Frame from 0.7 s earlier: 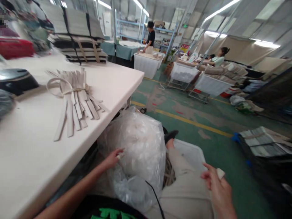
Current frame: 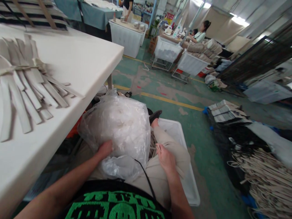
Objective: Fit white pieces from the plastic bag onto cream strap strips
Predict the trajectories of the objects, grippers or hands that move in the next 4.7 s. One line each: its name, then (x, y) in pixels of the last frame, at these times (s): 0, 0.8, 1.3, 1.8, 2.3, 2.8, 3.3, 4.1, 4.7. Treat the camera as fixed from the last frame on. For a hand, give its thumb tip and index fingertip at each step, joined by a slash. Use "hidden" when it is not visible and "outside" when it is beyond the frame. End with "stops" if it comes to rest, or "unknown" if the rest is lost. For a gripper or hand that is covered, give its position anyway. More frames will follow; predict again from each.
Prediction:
cream strap strip: (158, 148) (158, 147) (158, 146) (140, 145) (139, 139) (139, 133) (138, 127) (126, 149) (123, 151)
white plastic strip: hidden hidden hidden (118, 141) (117, 139) (124, 144) (122, 136) (110, 133) (113, 135)
left hand: (114, 149)/(113, 147) (127, 141)/(126, 142) (131, 143)/(129, 147) (122, 152)/(122, 152) (120, 148)/(121, 145) (126, 160)/(121, 163) (121, 142)/(118, 145) (115, 134)/(112, 136) (118, 138)/(116, 138)
right hand: (158, 147)/(156, 146) (157, 147)/(156, 145) (158, 147)/(156, 144) (136, 142)/(132, 149) (117, 136)/(119, 139) (126, 123)/(127, 127) (130, 131)/(127, 131) (127, 153)/(127, 161) (126, 156)/(127, 163)

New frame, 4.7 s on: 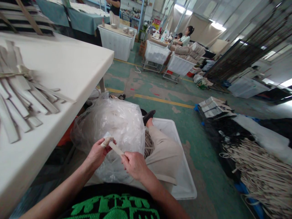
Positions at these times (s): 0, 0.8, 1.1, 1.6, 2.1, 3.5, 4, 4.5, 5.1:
cream strap strip: (119, 151) (121, 148) (124, 147) (128, 148) (122, 151) (120, 147) (123, 149) (122, 147) (137, 158)
white plastic strip: (108, 137) (113, 138) (103, 130) (108, 122) (96, 120) (86, 130) (97, 131) (90, 127) (109, 140)
left hand: (112, 139)/(111, 140) (116, 142)/(117, 144) (113, 139)/(114, 139) (117, 137)/(121, 140) (112, 148)/(118, 149) (107, 141)/(109, 141) (106, 142)/(112, 142) (104, 139)/(105, 140) (125, 147)/(125, 148)
right hand: (122, 156)/(123, 164) (121, 151)/(120, 157) (129, 150)/(125, 140) (132, 155)/(131, 138) (130, 153)/(130, 158) (127, 150)/(130, 156) (125, 151)/(128, 158) (132, 152)/(134, 158) (150, 162)/(148, 161)

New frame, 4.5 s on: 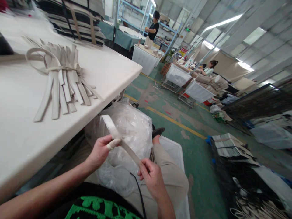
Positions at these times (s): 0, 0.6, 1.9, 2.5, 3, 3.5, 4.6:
cream strap strip: (132, 155) (144, 172) (136, 168) (136, 170) (134, 173) (132, 185) (136, 152)
white plastic strip: (111, 127) (122, 143) (117, 148) hidden hidden hidden hidden
left hand: (121, 142)/(120, 143) (136, 156)/(134, 157) (141, 171)/(137, 173) (135, 167)/(135, 169) (126, 156)/(124, 159) (133, 168)/(130, 170) (132, 161)/(132, 169)
right hand: (139, 163)/(139, 171) (156, 182)/(153, 180) (146, 177)/(142, 171) (143, 196)/(141, 190) (143, 185)/(138, 182) (139, 172)/(133, 180) (137, 147)/(130, 150)

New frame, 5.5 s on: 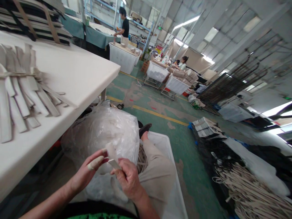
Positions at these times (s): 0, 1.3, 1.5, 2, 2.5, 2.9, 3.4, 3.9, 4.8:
cream strap strip: (117, 172) (125, 181) (122, 192) (122, 189) (117, 187) (119, 178) (231, 139) (232, 133) hidden
left hand: (108, 160)/(111, 154) (116, 165)/(111, 170) (117, 170)/(113, 173) (116, 159)/(118, 164) (115, 155)/(118, 159) (105, 146)/(106, 147) (100, 151)/(104, 150) (102, 157)/(104, 157) (91, 134)/(95, 131)
right hand: (116, 170)/(110, 176) (121, 145)/(114, 149) (125, 145)/(118, 149) (123, 147)/(115, 151) (129, 146)/(121, 147) (139, 145)/(134, 148) outside/(277, 149) (281, 144)/(267, 139) unknown

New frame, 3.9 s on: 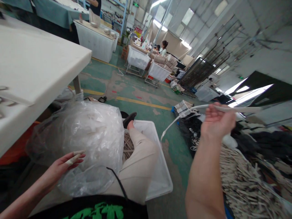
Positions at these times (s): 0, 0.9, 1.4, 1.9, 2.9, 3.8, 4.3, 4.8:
left hand: (79, 154)/(84, 154) (57, 133)/(63, 129) outside outside unknown

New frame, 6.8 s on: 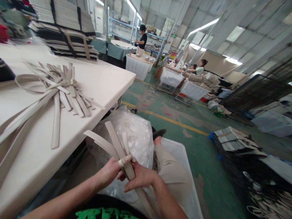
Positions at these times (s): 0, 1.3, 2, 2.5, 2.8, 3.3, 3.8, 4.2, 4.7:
handful of cream straps: (130, 170) (145, 164) (153, 173) (152, 174) (151, 173) (150, 173) (151, 169) (139, 164) (144, 158)
white plastic strip: hidden hidden hidden hidden hidden hidden (124, 145) (124, 162) (129, 157)
left hand: (132, 157)/(135, 163) (130, 152)/(128, 156) (111, 164)/(112, 165) (114, 157)/(118, 144) (98, 160)/(102, 146) (111, 148)/(110, 145) (119, 152)/(117, 151) (124, 171)/(126, 163) (129, 168)/(126, 167)
right hand: (124, 193)/(121, 179) (134, 162)/(134, 172) (149, 159)/(145, 163) (147, 160)/(146, 167) (146, 160)/(145, 166) (145, 159)/(142, 164) (146, 158)/(141, 164) (131, 156)/(128, 161) (133, 149)/(132, 152)

